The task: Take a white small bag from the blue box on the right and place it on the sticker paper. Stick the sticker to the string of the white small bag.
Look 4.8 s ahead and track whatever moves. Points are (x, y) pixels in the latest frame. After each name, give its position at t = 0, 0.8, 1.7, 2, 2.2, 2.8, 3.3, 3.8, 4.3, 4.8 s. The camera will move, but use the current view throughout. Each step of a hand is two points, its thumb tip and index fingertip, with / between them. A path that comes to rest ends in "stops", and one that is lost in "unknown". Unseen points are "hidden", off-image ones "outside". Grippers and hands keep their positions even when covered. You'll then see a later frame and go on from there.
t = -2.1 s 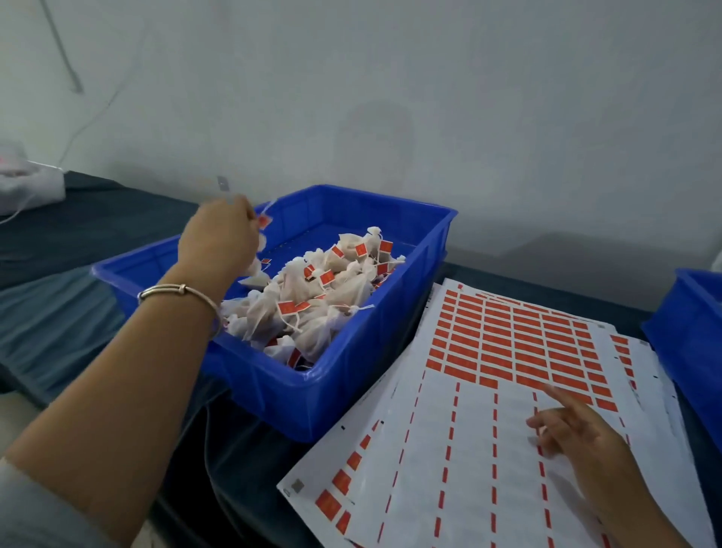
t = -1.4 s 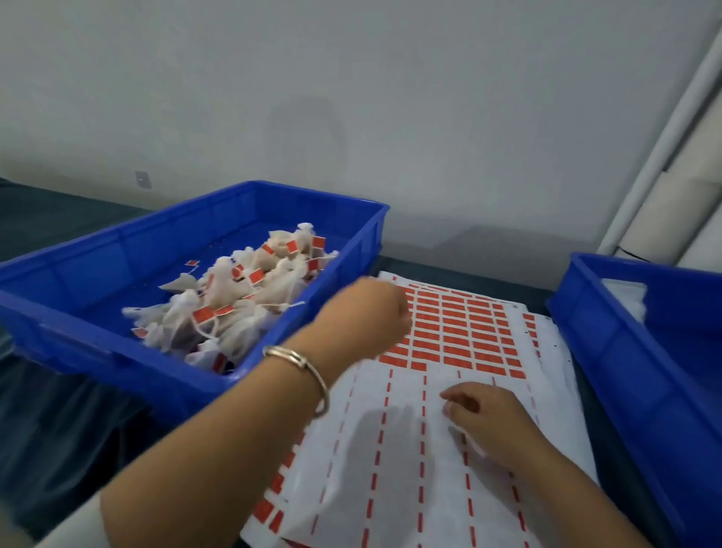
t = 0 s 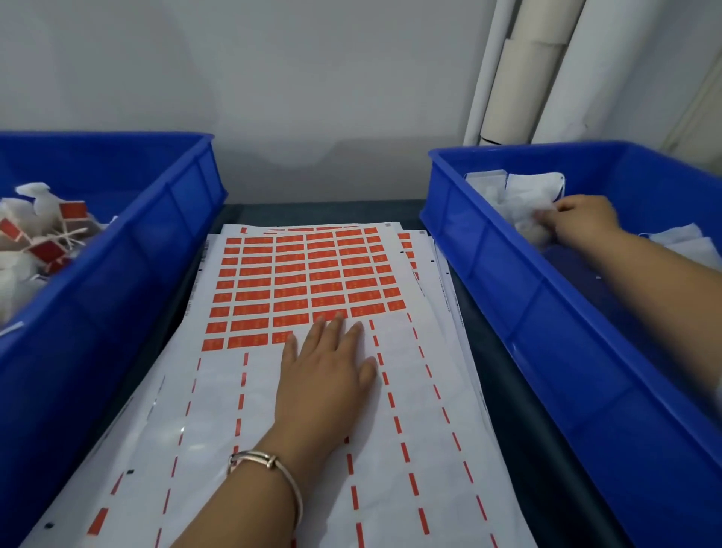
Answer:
small white drawstring bag: (530, 215) (385, 235) (362, 333) (366, 331) (376, 329) (385, 361) (367, 371) (414, 330) (382, 368) (376, 379)
small white drawstring bag: (538, 192) (345, 205) (413, 314) stops
left hand: (374, 349)/(357, 308) (327, 314)/(332, 301) (351, 320)/(341, 289) (328, 313)/(332, 303) (344, 323)/(353, 311) (325, 312)/(327, 297) (272, 284)/(271, 278) (371, 359)/(369, 370) (373, 338)/(371, 349) (362, 324)/(367, 341)
right hand: (533, 212)/(540, 229) (395, 221)/(388, 219) (368, 316)/(371, 298) (377, 312)/(380, 294) (354, 324)/(357, 277) (373, 323)/(369, 313) (342, 367)/(355, 374) (386, 315)/(372, 295) (362, 365)/(352, 371) (352, 376)/(349, 388)

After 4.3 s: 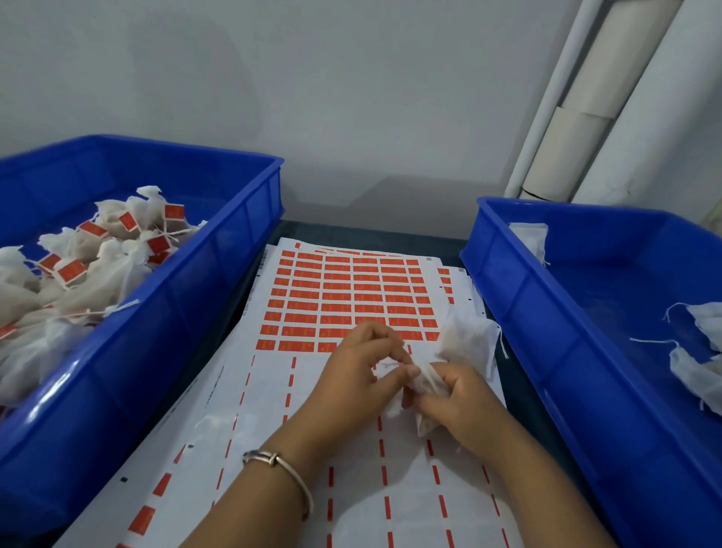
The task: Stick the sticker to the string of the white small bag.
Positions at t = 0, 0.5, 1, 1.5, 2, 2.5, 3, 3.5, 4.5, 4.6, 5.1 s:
small white drawstring bag: (424, 391) (417, 401) (405, 380) (410, 375) (418, 368) (423, 392) (427, 373) (413, 394) (362, 388) stops
left hand: (419, 361)/(419, 371) (410, 348)/(414, 363) (393, 333)/(398, 347) (392, 334)/(399, 352) (420, 353)/(407, 320) (411, 347)/(409, 340) (416, 350)/(421, 340) (361, 309)/(361, 306) (347, 354)/(330, 322) (349, 358)/(333, 325) (344, 355)/(331, 336)
right hand: (402, 385)/(394, 390) (393, 394)/(391, 405) (386, 372)/(393, 353) (395, 362)/(397, 351) (413, 347)/(407, 347) (406, 369)/(386, 353) (422, 353)/(406, 336) (387, 382)/(389, 344) (355, 322)/(342, 324) stops

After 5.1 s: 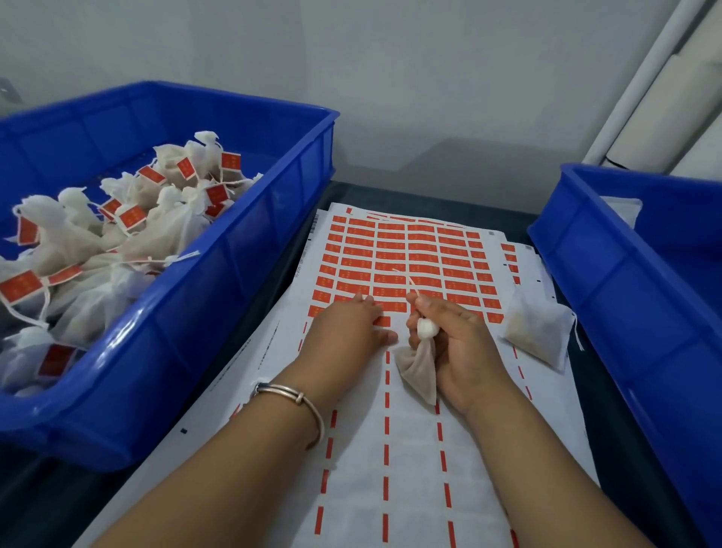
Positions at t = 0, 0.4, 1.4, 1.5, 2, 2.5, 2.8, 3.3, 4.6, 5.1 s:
small white drawstring bag: (420, 366) (417, 367) (419, 359) (418, 360) (418, 361) (419, 353) (415, 344) (380, 381) (397, 381) (395, 381)
red sticker: (384, 321) (384, 321) (386, 318) (386, 319) (386, 318) (366, 296) (360, 279) (406, 299) (432, 312) (434, 318)
left hand: (398, 327)/(384, 305) (397, 322)/(381, 309) (395, 312)/(383, 312) (395, 314)/(382, 310) (392, 309)/(380, 310) (366, 284)/(367, 289) (355, 263)/(360, 275) (393, 281)/(406, 295) (413, 293)/(430, 305) (427, 303)/(435, 311)
right hand: (414, 294)/(403, 297) (413, 294)/(403, 285) (416, 296)/(405, 288) (416, 296)/(404, 288) (417, 295)/(407, 286) (421, 289)/(410, 277) (429, 285)/(414, 277) (429, 301)/(414, 289) (442, 299)/(433, 281) (444, 297)/(435, 279)

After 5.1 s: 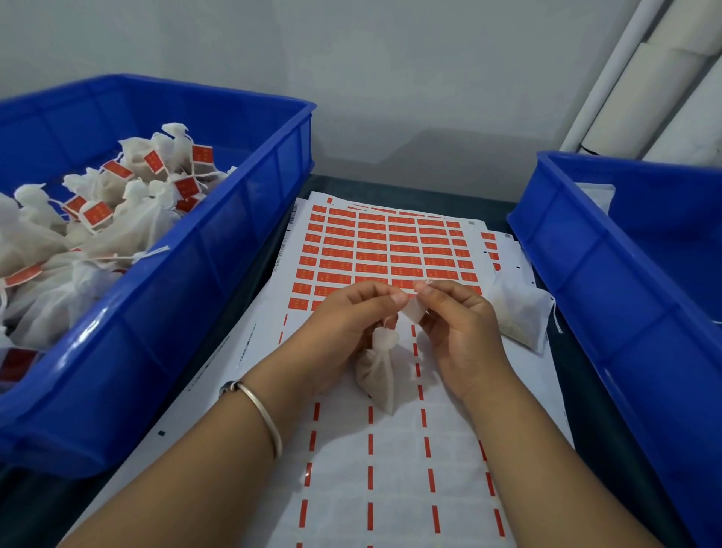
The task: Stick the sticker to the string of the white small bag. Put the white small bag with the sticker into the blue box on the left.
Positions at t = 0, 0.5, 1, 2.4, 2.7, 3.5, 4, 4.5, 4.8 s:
small white drawstring bag: (377, 372) (375, 374) (374, 376) (378, 358) (379, 353) (95, 175) (92, 226) (65, 229) (65, 229)
small white drawstring bag: (520, 311) (520, 311) (520, 311) (520, 311) (520, 311) (520, 311) (520, 311) (520, 311) (511, 295)
red sticker: (412, 306) (406, 311) (403, 313) (397, 292) (392, 294) (32, 28) (78, 144) (106, 214) (106, 214)
left hand: (407, 293)/(415, 300) (413, 316)/(407, 308) (413, 319)/(409, 319) (388, 286)/(397, 301) (387, 287)/(390, 287) outside (73, 160)/(76, 171) (372, 269)/(383, 264) (432, 318)/(437, 313)
right hand: (423, 286)/(414, 268) (410, 286)/(404, 275) (405, 289)/(399, 279) (404, 295)/(397, 282) (393, 297)/(388, 288) (375, 309)/(369, 328) (359, 326)/(358, 333) (385, 306)/(385, 299) (500, 300)/(525, 277)

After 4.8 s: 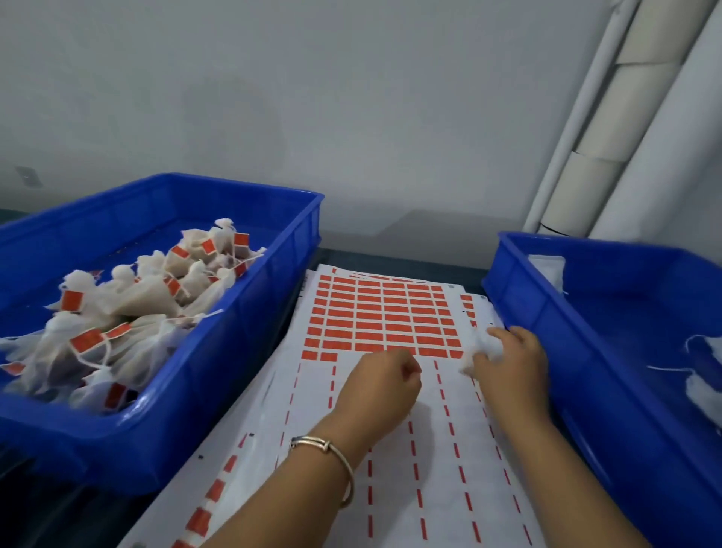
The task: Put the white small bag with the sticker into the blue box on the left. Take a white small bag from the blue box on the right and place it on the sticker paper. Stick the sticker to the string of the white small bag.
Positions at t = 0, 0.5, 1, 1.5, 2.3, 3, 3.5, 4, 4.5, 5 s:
small white drawstring bag: (483, 347) (483, 357) (432, 358) (421, 378) (416, 417) (423, 399) (417, 394) (470, 370) (452, 373) (435, 410)
left hand: (418, 365)/(422, 362) (412, 371)/(419, 372) (425, 357)/(417, 342) (410, 341)/(422, 347) (443, 362)/(449, 377) (432, 355)/(442, 364) (399, 330)/(411, 337) (384, 329)/(391, 337) (452, 379)/(453, 384) (445, 374)/(451, 381)
right hand: (474, 351)/(493, 332) (488, 363)/(487, 356) (435, 373)/(436, 374) (444, 358)/(436, 339) (444, 362)/(442, 358) (456, 342)/(459, 322) (398, 385)/(401, 387) (468, 347)/(460, 351) (436, 367)/(426, 359) (412, 408)/(406, 401)

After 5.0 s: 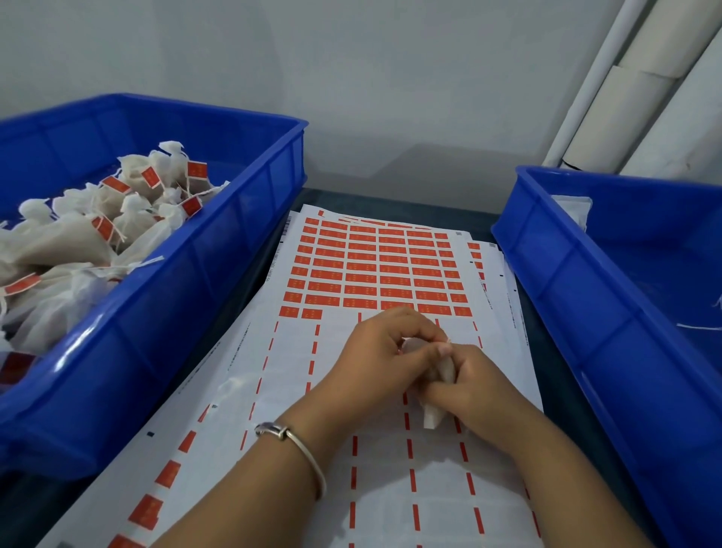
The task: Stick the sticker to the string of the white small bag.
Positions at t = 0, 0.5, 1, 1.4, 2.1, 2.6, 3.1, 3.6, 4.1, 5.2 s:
small white drawstring bag: (434, 381) (433, 362) (429, 352) (428, 357) (455, 357) (456, 357) (456, 362) (450, 370) (408, 386) (361, 356)
left hand: (448, 338)/(456, 347) (420, 313)/(425, 326) (408, 311)/(416, 325) (395, 313)/(395, 313) (448, 343)/(440, 327) (444, 336)/(436, 329) (425, 320)/(425, 320) (379, 287)/(377, 285) (406, 286)/(402, 283) (334, 329)/(316, 291)
right hand: (407, 375)/(399, 368) (404, 361)/(426, 326) (408, 348)/(411, 324) (408, 345)/(403, 349) (443, 331)/(423, 315) (440, 330)/(423, 315) (427, 346)/(430, 297) (421, 361)/(411, 314) (425, 333)/(405, 329) (352, 290)/(337, 286)

